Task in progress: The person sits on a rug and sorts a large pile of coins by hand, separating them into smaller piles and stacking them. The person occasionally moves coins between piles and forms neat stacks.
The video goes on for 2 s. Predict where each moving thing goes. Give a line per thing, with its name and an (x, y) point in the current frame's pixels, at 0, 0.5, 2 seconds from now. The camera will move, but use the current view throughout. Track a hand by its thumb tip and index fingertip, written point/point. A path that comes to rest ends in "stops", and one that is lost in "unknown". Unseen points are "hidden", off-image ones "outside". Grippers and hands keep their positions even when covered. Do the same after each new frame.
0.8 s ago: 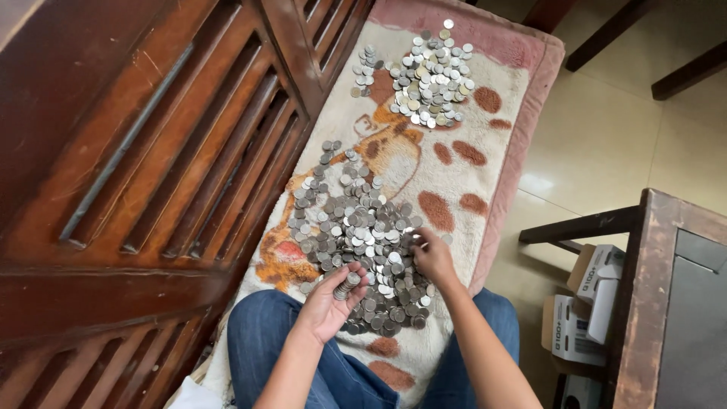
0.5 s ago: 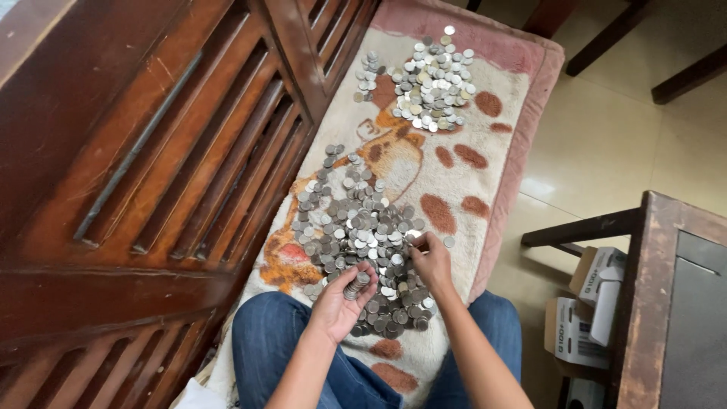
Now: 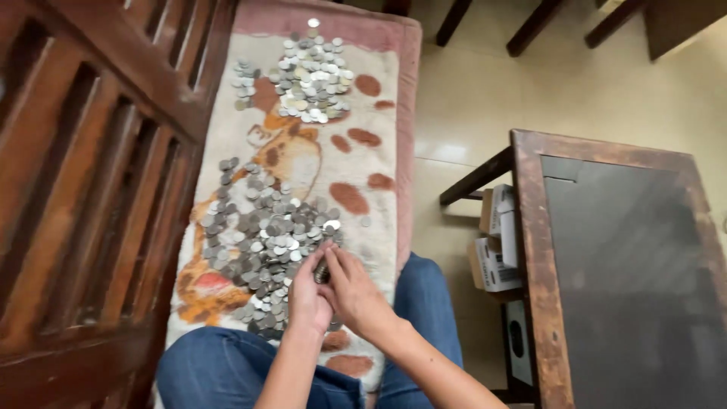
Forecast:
small stack of silver coins: (323, 270) (459, 233) (555, 191)
left hand: (321, 249)/(327, 245) (408, 233)/(395, 216) (263, 286)/(266, 278)
right hand: (322, 285)/(325, 248) (467, 232)/(460, 218) (553, 195)/(551, 189)

